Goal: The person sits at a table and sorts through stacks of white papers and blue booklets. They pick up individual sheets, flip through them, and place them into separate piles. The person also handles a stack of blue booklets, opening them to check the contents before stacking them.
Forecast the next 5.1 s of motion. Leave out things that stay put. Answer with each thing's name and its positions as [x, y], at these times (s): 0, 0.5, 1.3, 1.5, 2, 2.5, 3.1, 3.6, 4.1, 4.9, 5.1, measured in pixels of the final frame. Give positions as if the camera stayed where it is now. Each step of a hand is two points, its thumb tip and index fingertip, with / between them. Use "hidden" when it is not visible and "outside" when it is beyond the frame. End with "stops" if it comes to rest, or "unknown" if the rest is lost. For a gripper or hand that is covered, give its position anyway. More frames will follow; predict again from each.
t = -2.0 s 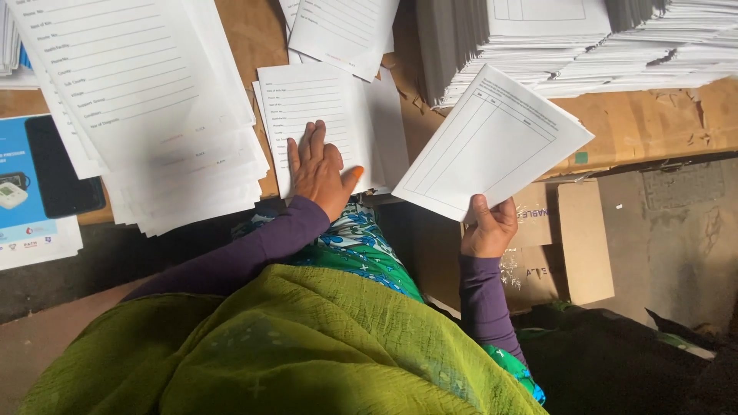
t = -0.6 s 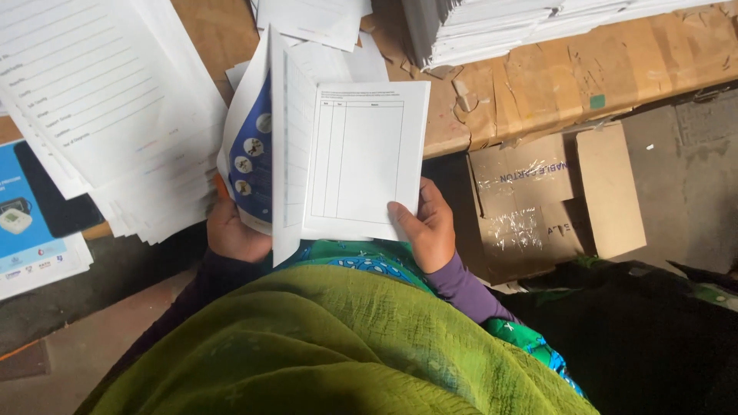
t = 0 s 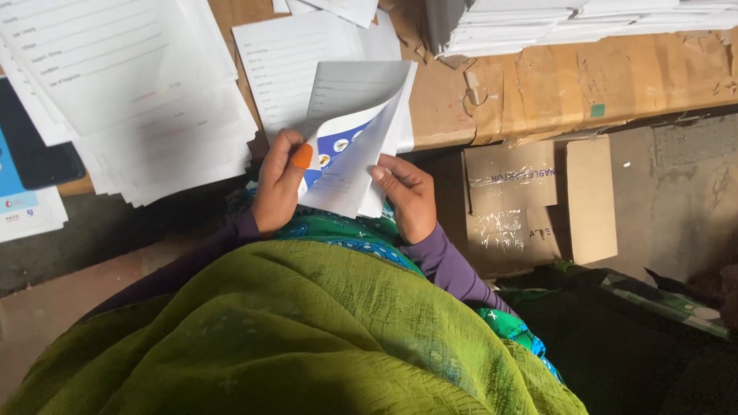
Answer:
folded white form booklet: [355, 136] [350, 133] [346, 130] [346, 130] [350, 134] [341, 131] [346, 129] outside [80, 1] [64, 15] [64, 15]
small stack of folded white forms: [294, 63] [294, 63] [294, 63] [294, 63] [294, 63] [294, 63] [294, 63] [294, 63] [307, 83] [318, 93] [325, 95]
left hand: [304, 149]/[309, 149] [312, 161]/[318, 138] [311, 165]/[293, 177] [295, 159]/[272, 191] [296, 163]/[292, 175] [274, 151]/[296, 138] [297, 163]/[300, 147] [62, 88]/[38, 31] [3, 53]/[10, 16] [292, 156]/[268, 117] [304, 159]/[279, 119]
right hand: [377, 166]/[370, 154] [370, 164]/[364, 155] [360, 169]/[372, 157] [366, 167]/[377, 155] [371, 164]/[375, 163] [382, 162]/[383, 167] [370, 170]/[389, 140] [351, 170]/[374, 111] [350, 151]/[357, 125] [363, 153]/[373, 129] [374, 153]/[383, 131]

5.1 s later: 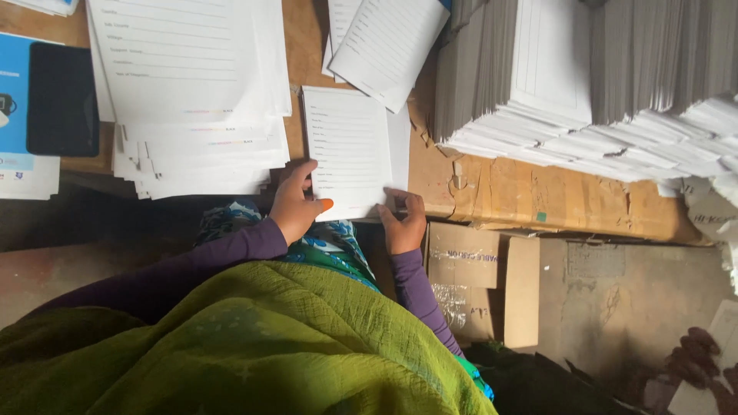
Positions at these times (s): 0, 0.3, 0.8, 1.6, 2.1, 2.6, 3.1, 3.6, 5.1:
folded white form booklet: [179, 40] [179, 40] [179, 40] [180, 9] [191, 15] [198, 21] [207, 33] [292, 25] [322, 70]
small stack of folded white forms: [348, 152] [359, 152] [370, 151] [359, 124] [359, 124] [359, 124] [359, 124] hidden hidden
large uneven stack of white form booklets: [196, 86] [196, 86] [196, 86] [182, 60] [192, 54] [195, 52] [200, 62] [279, 63] [312, 107]
black smartphone: [62, 100] [62, 100] [62, 100] [62, 100] [62, 100] [62, 100] [62, 100] [62, 100] [65, 73]
left hand: [330, 199]/[314, 161] [338, 195]/[322, 158] [326, 204]/[332, 177] [137, 68]/[93, 77] [125, 63]/[92, 74] [102, 18]/[110, 61] [94, 55]/[127, 70] [158, 50]/[186, 60] [108, 108]/[57, 79]
right hand: [379, 208]/[391, 193] [385, 205]/[396, 191] [395, 200]/[410, 188] [269, 72]/[277, 80] [253, 86]/[276, 82] [237, 80]/[272, 72] [250, 96]/[285, 81] [335, 117]/[362, 93] [346, 128]/[370, 120]

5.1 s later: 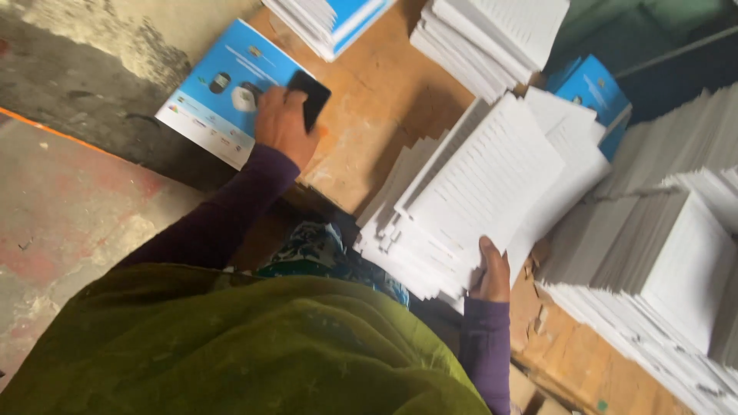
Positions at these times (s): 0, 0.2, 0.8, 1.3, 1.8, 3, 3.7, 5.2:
folded white form booklet: [484, 179] [480, 181] [485, 172] [485, 177] [471, 183] [462, 188] [455, 187] [426, 195]
large uneven stack of white form booklets: [461, 202] [456, 199] [511, 174] stops
black smartphone: [307, 98] [297, 112] [409, 87] [393, 103] stops
left hand: [323, 135]/[307, 104] [303, 151]/[272, 98] [408, 111]/[388, 59] [445, 181]/[435, 166] [365, 186]/[371, 165] [220, 162]/[220, 112] [205, 153]/[213, 116] [195, 124]/[199, 85]
right hand: [484, 234]/[498, 232] [479, 238]/[500, 235] [487, 242]/[516, 232] [467, 239]/[509, 225] [475, 245]/[493, 236] [459, 246]/[483, 276] [453, 247]/[473, 271] [432, 247]/[445, 229]

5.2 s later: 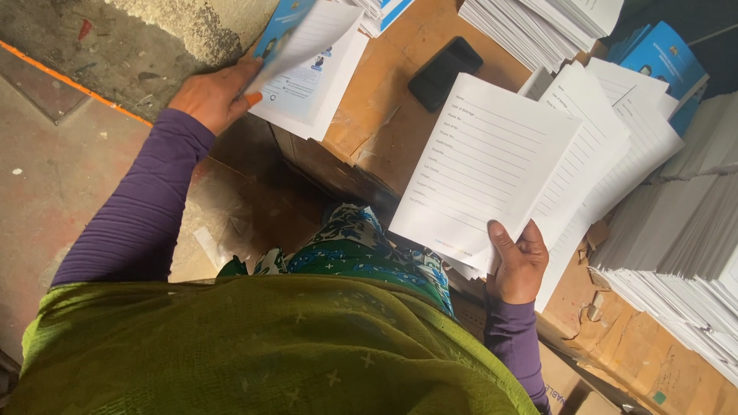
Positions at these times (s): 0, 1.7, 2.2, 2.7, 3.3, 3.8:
folded white form booklet: [484, 173] [599, 259] [608, 257] [614, 271] [602, 223] [419, 147]
blue diary cover: hidden hidden hidden outside [387, 132] [375, 162]
left hand: [255, 101]/[260, 63] [685, 64]/[690, 49] unknown
right hand: [492, 227]/[506, 207] [606, 295]/[618, 275] [618, 291]/[623, 279] [615, 316]/[629, 298] [597, 309]/[714, 298] [409, 215]/[405, 211]

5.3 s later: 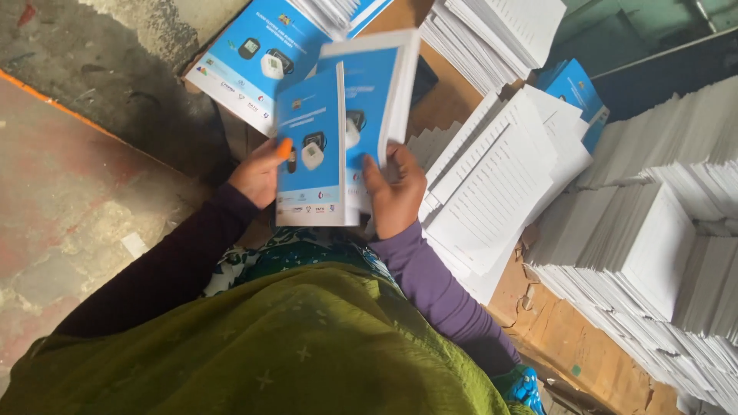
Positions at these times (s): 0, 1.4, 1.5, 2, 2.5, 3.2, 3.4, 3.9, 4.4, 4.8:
blue diary cover: [311, 148] [371, 160] [374, 161] [435, 208] [426, 199] [385, 181] [388, 180] [389, 177] [384, 179] [380, 180]
blue diary cover: [367, 110] [332, 112] stops
folded white form booklet: hidden [492, 204] [503, 208] [586, 242] [471, 191] [437, 156] [442, 154] stops
right hand: [367, 156]/[376, 149] [500, 241]/[509, 251] [511, 246]/[520, 256] [576, 302]/[616, 290] [455, 250]/[451, 243] [423, 223]/[414, 225] [416, 225]/[414, 221] [413, 226]/[421, 215] [408, 229]/[418, 216] [398, 234]/[412, 218]

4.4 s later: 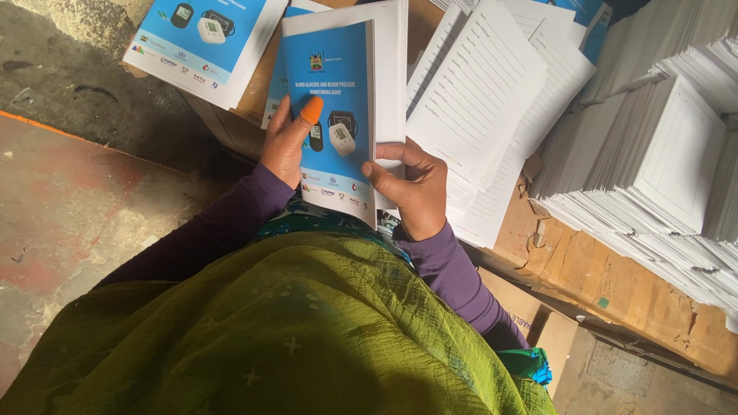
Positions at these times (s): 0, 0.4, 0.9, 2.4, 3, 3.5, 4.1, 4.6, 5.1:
blue diary cover: [331, 121] [325, 122] [272, 132] [463, 178] [467, 171] [402, 122] [359, 146] [335, 74] [338, 70]
blue diary cover: hidden hidden [319, 122] [313, 73] stops
folded white form booklet: [391, 81] [392, 83] [349, 86] hidden hidden hidden hidden hidden hidden
folded white form booklet: [479, 90] [479, 90] [479, 90] [489, 73] [509, 79] [611, 151] [450, 152] [386, 86] hidden
left hand: [316, 102]/[310, 82] [310, 100]/[305, 76] [289, 107]/[312, 93] [458, 146]/[470, 120] [468, 129]/[467, 112] [375, 91]/[381, 78] [340, 82]/[378, 89] [326, 53]/[319, 25] [319, 55]/[326, 24]
right hand: [360, 169]/[369, 153] [351, 177]/[365, 157] [319, 167]/[337, 156] [486, 143]/[509, 134] [499, 155]/[549, 148] [581, 172]/[653, 166] [424, 169]/[486, 124] [463, 97]/[466, 69] [581, 23]/[588, 24]

